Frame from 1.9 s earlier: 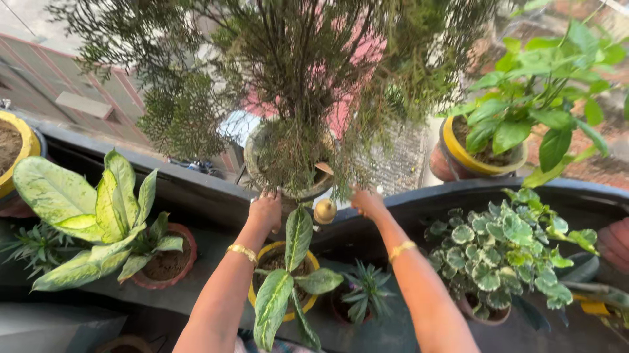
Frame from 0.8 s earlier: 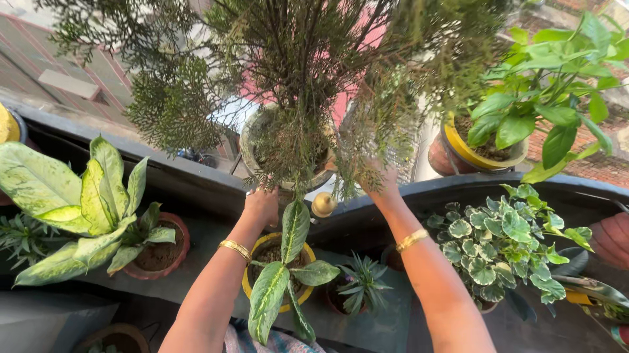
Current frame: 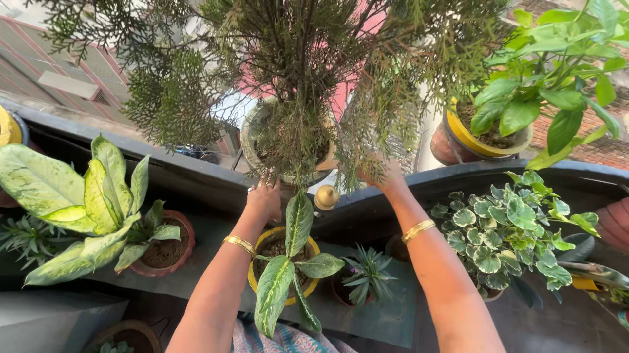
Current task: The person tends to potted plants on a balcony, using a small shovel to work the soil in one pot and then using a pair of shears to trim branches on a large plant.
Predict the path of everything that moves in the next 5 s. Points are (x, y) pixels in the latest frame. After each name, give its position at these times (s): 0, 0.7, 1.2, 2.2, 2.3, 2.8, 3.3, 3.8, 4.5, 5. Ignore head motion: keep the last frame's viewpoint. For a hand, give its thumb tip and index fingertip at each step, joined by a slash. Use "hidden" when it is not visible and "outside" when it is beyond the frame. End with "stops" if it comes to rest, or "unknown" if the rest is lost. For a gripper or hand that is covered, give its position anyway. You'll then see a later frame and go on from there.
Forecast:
small rusty hand shovel: (335, 163) (334, 171) (320, 177) (288, 188) (284, 180) (277, 180) (274, 175) (261, 182) (258, 168) (255, 154)
left hand: (277, 221)/(276, 176) (275, 224)/(277, 181) (278, 224)/(278, 182) (260, 198)/(262, 170) (259, 202)/(263, 171) (257, 200)/(263, 168) (254, 181)/(260, 162) (253, 184)/(259, 162) (254, 180)/(259, 165) (255, 179)/(260, 164)
right hand: (360, 169)/(360, 163) (356, 179)/(353, 174) (328, 170)/(325, 160) (309, 205)/(310, 199) (306, 204)/(304, 203) (280, 199)/(288, 199) (270, 198)/(280, 202) (259, 196)/(264, 203) (255, 178)/(252, 190) (258, 174)/(262, 181)

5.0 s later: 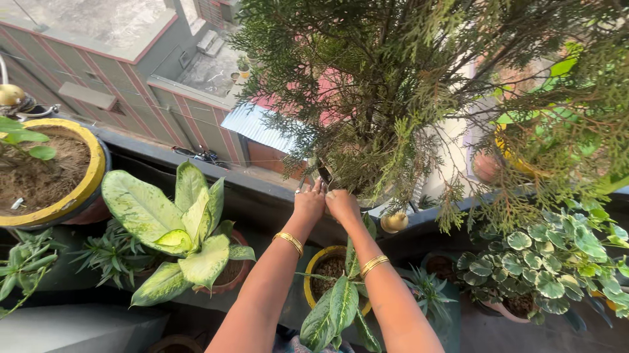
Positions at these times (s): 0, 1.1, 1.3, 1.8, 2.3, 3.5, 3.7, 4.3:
small rusty hand shovel: (323, 176) (349, 197) (358, 201) hidden hidden hidden hidden (393, 191)
left hand: (320, 198)/(323, 184) (313, 212)/(322, 182) (317, 205)/(322, 181) (337, 214)/(339, 195) (335, 219)/(338, 196) (332, 218)/(337, 194) (332, 218)/(337, 194) (326, 233)/(334, 192)
right hand: (328, 194)/(330, 200) (347, 220)/(355, 221) (351, 213)/(359, 211) (372, 211)/(374, 212) (375, 218)/(382, 220) (400, 197)/(409, 191) (397, 200)/(405, 193) (400, 205)/(408, 194)

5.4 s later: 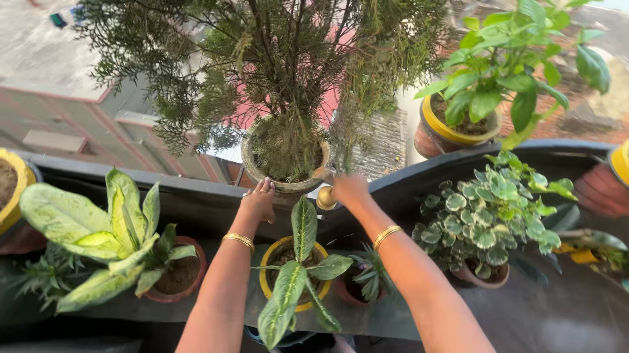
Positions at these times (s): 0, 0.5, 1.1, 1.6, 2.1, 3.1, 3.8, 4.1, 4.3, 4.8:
small rusty hand shovel: (325, 176) (329, 168) (338, 164) (329, 161) (335, 158) (328, 165) (317, 143) (317, 136) (319, 138) (324, 144)
left hand: (270, 223)/(272, 183) (314, 191)/(289, 188) (329, 187)/(316, 179) (328, 185)/(322, 177) (326, 187)/(322, 187) (334, 187)/(330, 175) (338, 184)/(335, 177) stops
right hand: (335, 186)/(338, 183) (340, 169)/(342, 172) (355, 169)/(356, 171) (342, 168)/(344, 171) (351, 166)/(353, 167) (331, 169)/(332, 168) (319, 149)/(321, 150) (319, 148)/(323, 145) (311, 149)/(315, 148) (330, 154)/(328, 151)

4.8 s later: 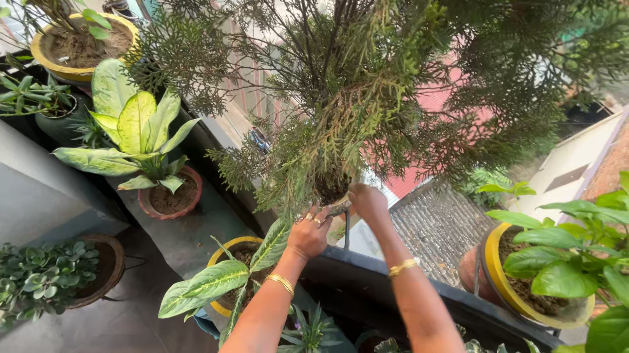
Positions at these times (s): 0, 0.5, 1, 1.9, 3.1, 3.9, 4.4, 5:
small rusty hand shovel: (354, 179) (353, 180) (354, 194) (356, 199) (358, 184) (359, 187) (368, 178) (365, 188)
right hand: (350, 192)/(353, 188) (351, 199)/(354, 198) (366, 217)/(366, 219) (365, 223)/(371, 214) (377, 205)/(377, 197) (373, 206)/(374, 196) (383, 197)/(386, 195) (383, 200)/(386, 203)

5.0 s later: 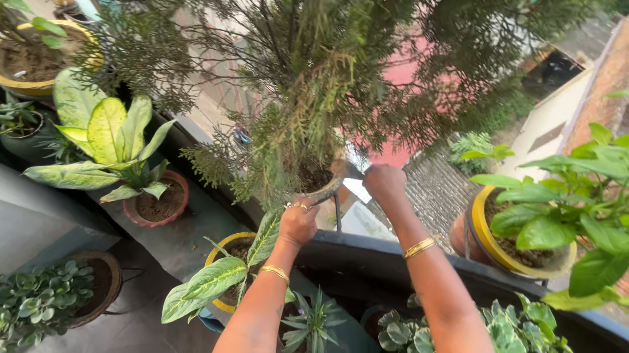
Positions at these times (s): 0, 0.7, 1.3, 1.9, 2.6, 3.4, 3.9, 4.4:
small rusty hand shovel: (349, 170) (338, 179) (348, 181) (333, 190) (329, 193) (313, 193) (322, 198) (333, 188)
right hand: (367, 179)/(371, 181) (347, 197)/(351, 197) (352, 187)/(371, 186) (331, 206)/(332, 215) (322, 214)/(324, 205) (315, 200)/(315, 200) (313, 207)/(313, 207) (343, 205)/(354, 200)

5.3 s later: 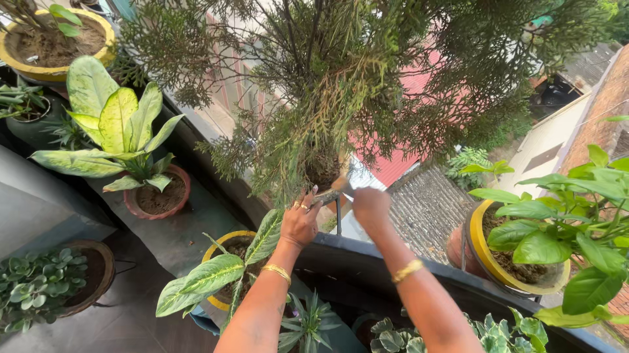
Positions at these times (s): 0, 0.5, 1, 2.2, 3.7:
small rusty hand shovel: (344, 187) (338, 187) (337, 188) (341, 162) (348, 159)
right hand: (358, 198)/(362, 204) (344, 207)/(347, 207) (345, 213)/(349, 203) (333, 184)/(337, 184) (346, 167)/(352, 165)

